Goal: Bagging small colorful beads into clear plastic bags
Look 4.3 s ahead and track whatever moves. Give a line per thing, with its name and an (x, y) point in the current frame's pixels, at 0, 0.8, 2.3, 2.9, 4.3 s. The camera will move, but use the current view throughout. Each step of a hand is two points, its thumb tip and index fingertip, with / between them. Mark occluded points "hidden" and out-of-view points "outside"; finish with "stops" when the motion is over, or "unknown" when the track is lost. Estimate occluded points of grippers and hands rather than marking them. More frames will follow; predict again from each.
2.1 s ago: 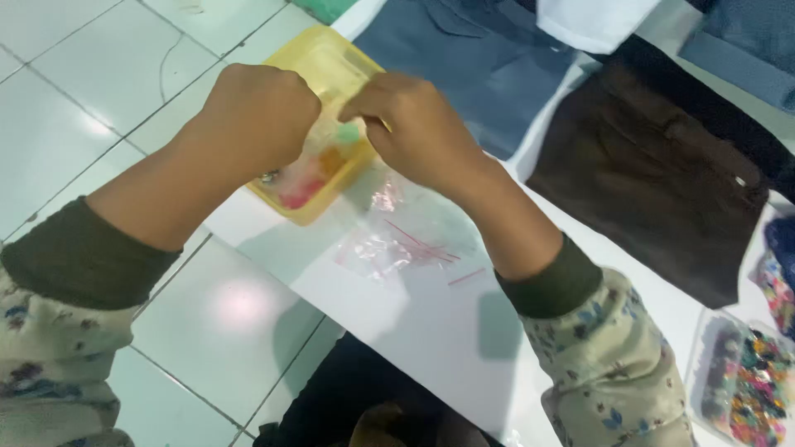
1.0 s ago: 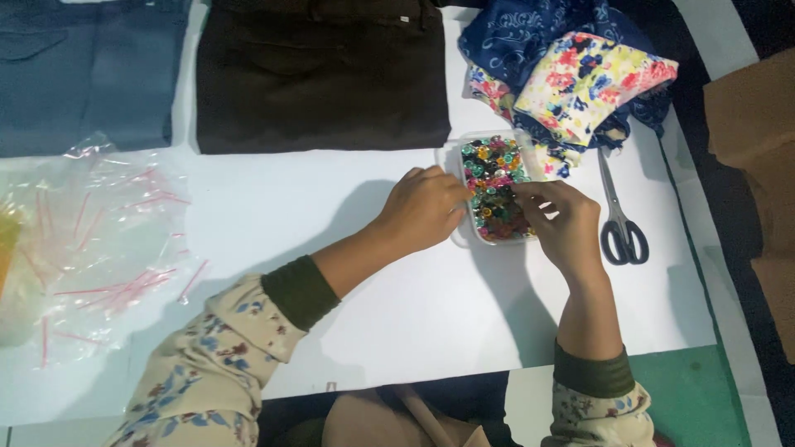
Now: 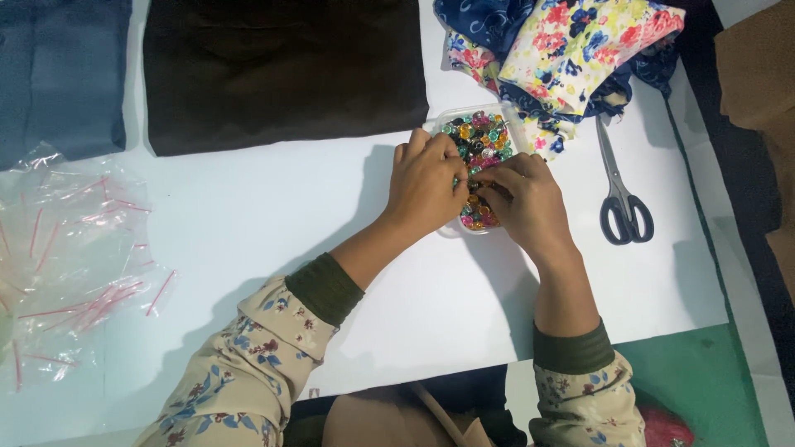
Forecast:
silver-gray bead: hidden (473, 176) (314, 177) stops
silver-gray bead: hidden (484, 176) (332, 174) stops
left hand: (457, 184)/(456, 183) (467, 179)/(465, 180) (303, 182)/(291, 177) (463, 180)/(463, 183) (478, 181)/(488, 168)
right hand: (483, 191)/(479, 175) (486, 179)/(489, 174) (345, 187)/(347, 180) (502, 168)/(491, 162) (487, 203)/(482, 159)

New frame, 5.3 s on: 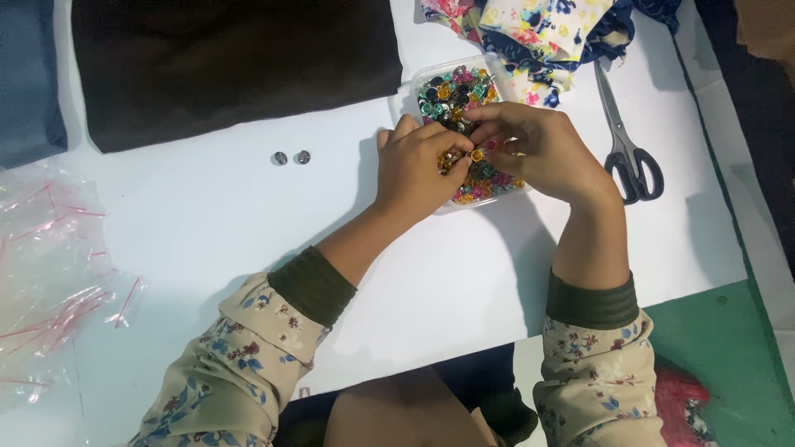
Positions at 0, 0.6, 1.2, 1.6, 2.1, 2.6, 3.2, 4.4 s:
silver-gray bead: hidden hidden (462, 130) (368, 160) (283, 164) (281, 171) (284, 174) (292, 169)
dark silver bead: hidden hidden (470, 114) (388, 152) (292, 161) (292, 166) (295, 165) (304, 161)
left hand: (464, 162)/(465, 151) (463, 146)/(462, 146) (456, 136)/(455, 136) (366, 165)/(364, 165) (281, 173)/(275, 166) (277, 173)/(271, 157) (268, 172)/(267, 155) (455, 124)/(454, 116)
right hand: (490, 164)/(465, 117) (486, 143)/(470, 93) (474, 112)/(488, 62) (395, 139)/(386, 110) (302, 155)/(272, 124) (299, 168)/(289, 156) (305, 168)/(286, 153) (482, 107)/(467, 86)

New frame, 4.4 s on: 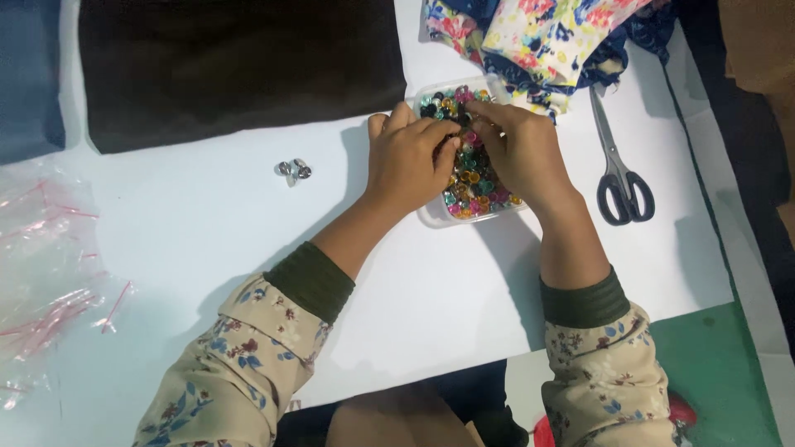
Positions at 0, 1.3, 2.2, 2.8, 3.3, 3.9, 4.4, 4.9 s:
left hand: (456, 140)/(455, 132) (468, 177)/(461, 160) (450, 138)/(460, 125) (435, 128)/(442, 121) (443, 139)/(441, 147) (450, 157)/(444, 159) (447, 145)/(447, 155) (450, 148)/(448, 153)
right hand: (482, 125)/(468, 104) (477, 176)/(467, 140) (494, 137)/(481, 117) (488, 131)/(475, 117) (463, 117)/(453, 102) (487, 103)/(475, 84) (463, 125)/(456, 98) (465, 121)/(455, 106)

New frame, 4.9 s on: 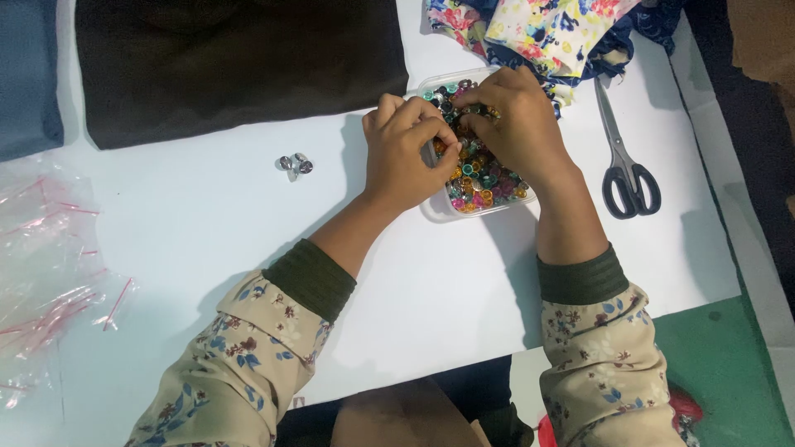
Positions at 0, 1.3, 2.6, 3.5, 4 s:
silver-gray bead: (457, 147) (282, 184) (298, 186) stops
left hand: (452, 144)/(450, 149) (279, 189)/(274, 187) (445, 99)/(449, 99) (448, 118)/(459, 110) (449, 130)/(461, 119)
right hand: (467, 116)/(456, 101) (310, 175)/(308, 176) (482, 107)/(458, 86) (474, 121)/(461, 102) (482, 127)/(463, 109)

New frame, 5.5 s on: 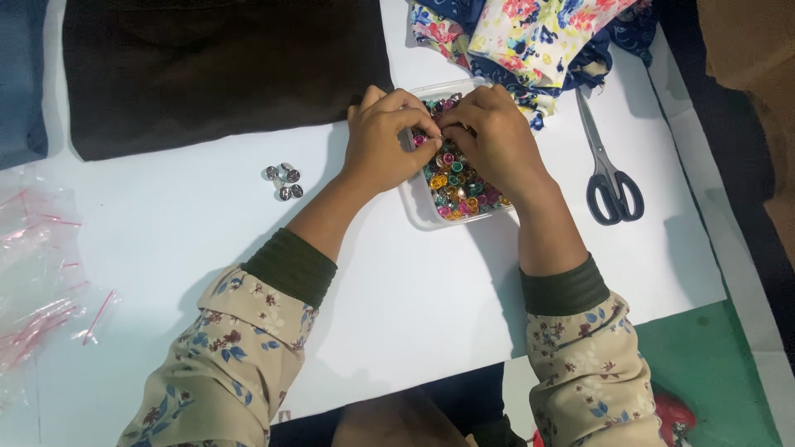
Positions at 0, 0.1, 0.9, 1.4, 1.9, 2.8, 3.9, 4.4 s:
left hand: (434, 144)/(433, 140) (433, 138)/(432, 134) (432, 121)/(431, 118) (434, 120)/(431, 116) (432, 118)/(429, 117) (440, 124)/(438, 117) (432, 119)/(431, 116) (331, 199)/(327, 193)
right hand: (445, 133)/(440, 121) (446, 133)/(442, 123) (457, 109)/(447, 99) (460, 115)/(456, 113) (431, 146)/(436, 128) (460, 138)/(446, 123) (438, 134)/(440, 122) (367, 161)/(366, 167)

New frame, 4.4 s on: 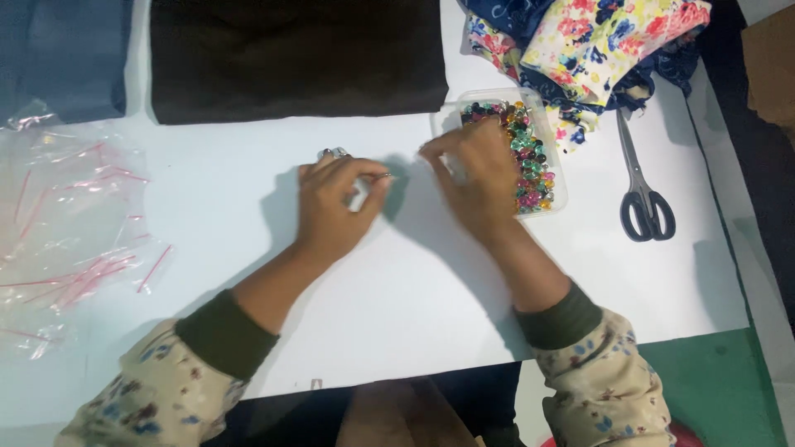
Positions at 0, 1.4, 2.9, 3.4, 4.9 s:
small clear zip bag: hidden (36, 259) (36, 259) (111, 240) (246, 214)
left hand: (387, 182)/(385, 175) outside (45, 240)/(31, 221) (121, 218)/(124, 218) (262, 215)/(248, 207)
right hand: (426, 150)/(427, 154) (77, 242)/(57, 235) (136, 203)/(101, 186) (124, 188)/(107, 144) (277, 205)/(263, 208)

